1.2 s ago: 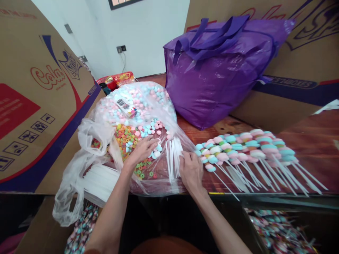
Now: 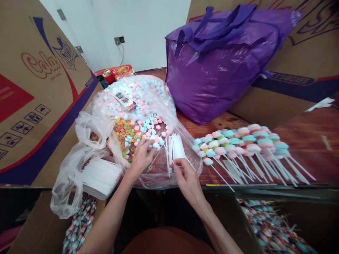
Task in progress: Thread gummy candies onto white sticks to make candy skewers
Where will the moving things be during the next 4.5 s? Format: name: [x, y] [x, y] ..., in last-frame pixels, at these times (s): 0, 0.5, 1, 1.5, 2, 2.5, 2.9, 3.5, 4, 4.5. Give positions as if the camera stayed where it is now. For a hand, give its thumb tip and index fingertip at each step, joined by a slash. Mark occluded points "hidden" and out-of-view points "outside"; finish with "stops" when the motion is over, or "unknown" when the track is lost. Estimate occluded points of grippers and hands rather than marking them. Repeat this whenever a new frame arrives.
white skewer stick: [169, 155] [161, 163] [159, 165] [157, 167] [159, 166] [163, 168] [163, 169] [158, 172] [158, 171] [155, 173]
blue and white round candy: [155, 145] [151, 148] [151, 150] [152, 155] [154, 161] [160, 163] [160, 164] [155, 167] [155, 167] [151, 166]
left hand: [155, 148]/[157, 143] [151, 148]/[152, 145] [151, 152]/[151, 146] [150, 157]/[155, 151] [150, 162]/[156, 156] [147, 163]/[153, 160] [150, 158]/[154, 157] [149, 158]/[147, 153] [151, 160]/[148, 157] [147, 159]/[142, 154]
right hand: [175, 165]/[172, 165] [166, 171]/[160, 164] [161, 169]/[156, 165] [157, 168]/[152, 168] [157, 163]/[158, 173] [163, 168]/[164, 177] [163, 170]/[164, 178] [159, 174]/[157, 180] [159, 172]/[160, 181] [157, 174]/[154, 181]

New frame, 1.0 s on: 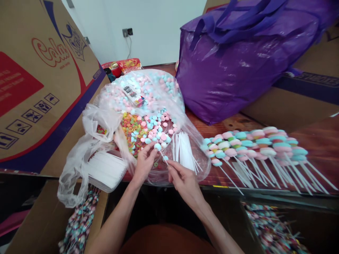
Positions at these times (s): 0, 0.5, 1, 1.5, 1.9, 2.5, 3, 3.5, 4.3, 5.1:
white skewer stick: [166, 162] [164, 164] [166, 163] [170, 165] [170, 167] [165, 169] [165, 169] [162, 170] [178, 164] [167, 167]
blue and white round candy: [158, 147] [159, 151] [162, 157] [167, 160] [167, 161] [162, 164] [162, 164] [158, 163] [176, 159] [164, 163]
green gummy ring: hidden hidden hidden hidden hidden [153, 152] [155, 154] [152, 154] [175, 154] [162, 158]
left hand: [158, 148]/[158, 142] [157, 154]/[162, 148] [157, 159]/[164, 153] [153, 159]/[159, 157] [156, 154]/[160, 154] [156, 154]/[153, 150] [158, 157]/[155, 153] [154, 155]/[148, 150] [158, 137]/[165, 136] [157, 152]/[155, 144]
right hand: [169, 167]/[163, 162] [165, 165]/[158, 165] [164, 160]/[165, 170] [170, 166]/[171, 175] [169, 167]/[171, 176] [166, 171]/[163, 177] [166, 170]/[166, 178] [164, 171]/[160, 178] [178, 163]/[178, 173] [167, 167]/[168, 178]

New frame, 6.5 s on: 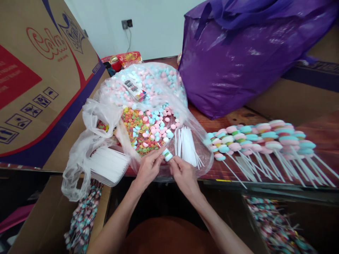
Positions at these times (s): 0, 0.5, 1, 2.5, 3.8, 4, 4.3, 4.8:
white skewer stick: [171, 161] [179, 160] [180, 160] [173, 164] [174, 162] [180, 158] stops
blue and white round candy: [168, 157] [177, 155] [177, 155] [169, 159] [170, 159] [177, 153] stops
green gummy ring: [167, 155] [175, 152] [175, 151] [166, 156] [169, 156] [175, 151] stops
blue and white round candy: [165, 152] [173, 148] [172, 147] [163, 152] [167, 153] [172, 147] stops
orange gummy ring: hidden hidden hidden [158, 147] [164, 149] [170, 143] stops
left hand: [162, 155]/[167, 148] [159, 146]/[162, 145] [160, 144]/[162, 143] [160, 148]/[156, 146] [165, 146]/[160, 145] [157, 141]/[158, 139] [158, 141]/[158, 138] [153, 136]/[157, 134]
right hand: [170, 159]/[172, 170] [179, 160]/[180, 170] [179, 160]/[179, 169] [173, 164]/[172, 172] [173, 162]/[171, 169] [179, 159]/[176, 165] stops

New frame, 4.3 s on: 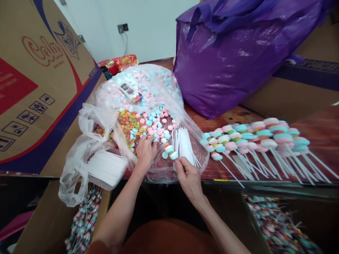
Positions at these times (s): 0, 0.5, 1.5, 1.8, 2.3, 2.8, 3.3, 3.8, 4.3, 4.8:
white skewer stick: [177, 160] [176, 160] [176, 160] [177, 159] [174, 162] [173, 162] [174, 160] [174, 160] [172, 161] [251, 148]
blue and white round candy: [174, 155] [173, 155] [174, 155] [173, 155] [171, 157] [170, 157] [171, 157] [171, 155] [168, 156] [245, 142]
blue and white round candy: [169, 149] [168, 148] [168, 148] [168, 148] [165, 150] [164, 150] [165, 150] [167, 150] [163, 151] [238, 136]
blue and white round candy: hidden hidden hidden [158, 137] [157, 139] [157, 141] [161, 144] [164, 145] [160, 145] hidden
left hand: [155, 143]/[156, 140] [150, 138]/[154, 136] [157, 140]/[161, 135] [157, 141]/[159, 137] [158, 141]/[157, 134] [157, 143]/[158, 137] [159, 147]/[163, 141] [162, 148]/[165, 142] [159, 146]/[161, 140] [147, 154]/[151, 151]
right hand: [176, 161]/[174, 166] [177, 161]/[174, 167] [176, 161]/[174, 165] [176, 161]/[174, 166] [174, 162]/[171, 166] [173, 162]/[171, 167] [174, 161]/[173, 169] [174, 159]/[173, 168] [172, 161]/[169, 168] [250, 148]/[246, 150]

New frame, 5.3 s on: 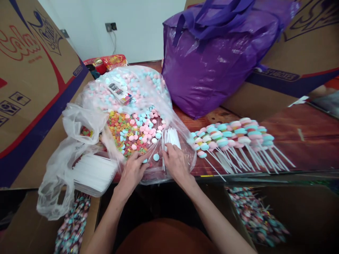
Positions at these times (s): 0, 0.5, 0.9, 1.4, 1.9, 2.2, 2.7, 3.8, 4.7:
white skewer stick: hidden hidden [171, 156] [167, 158] [160, 161] [158, 162] [154, 164] [159, 160] [155, 161]
blue and white round candy: [156, 157] [156, 157] [155, 156] [155, 156] [146, 147] [146, 147] [148, 151] [155, 155] [151, 156]
left hand: [147, 163]/[153, 154] [152, 155]/[159, 153] [154, 158]/[158, 154] [154, 158]/[159, 154] [146, 148]/[146, 142] [146, 149]/[145, 142] [145, 153]/[148, 147] [137, 149]/[141, 147] [139, 146]/[138, 144]
right hand: [165, 150]/[164, 149] [174, 150]/[171, 145] [175, 157]/[170, 159] [173, 165]/[170, 167] [168, 168]/[165, 173] [164, 167]/[159, 168] [157, 167]/[150, 167] [161, 163]/[156, 163] [156, 164]/[152, 163]

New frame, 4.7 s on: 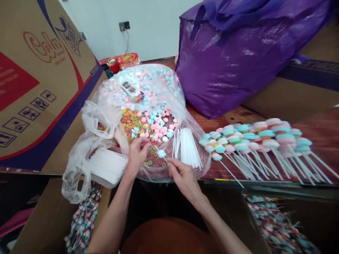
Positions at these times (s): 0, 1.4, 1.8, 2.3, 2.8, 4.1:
white skewer stick: [166, 159] [166, 159] [177, 156] stops
blue and white round candy: [162, 154] [162, 153] [174, 151] stops
red gummy ring: [150, 143] [159, 149] [171, 147] stops
left hand: [150, 143]/[149, 142] [159, 148]/[156, 145] [154, 139]/[159, 136] [154, 137]/[157, 134] [158, 141]/[161, 140] [161, 148]/[166, 151]
right hand: [168, 162]/[162, 161] [168, 162]/[164, 166] [176, 158]/[174, 163] stops

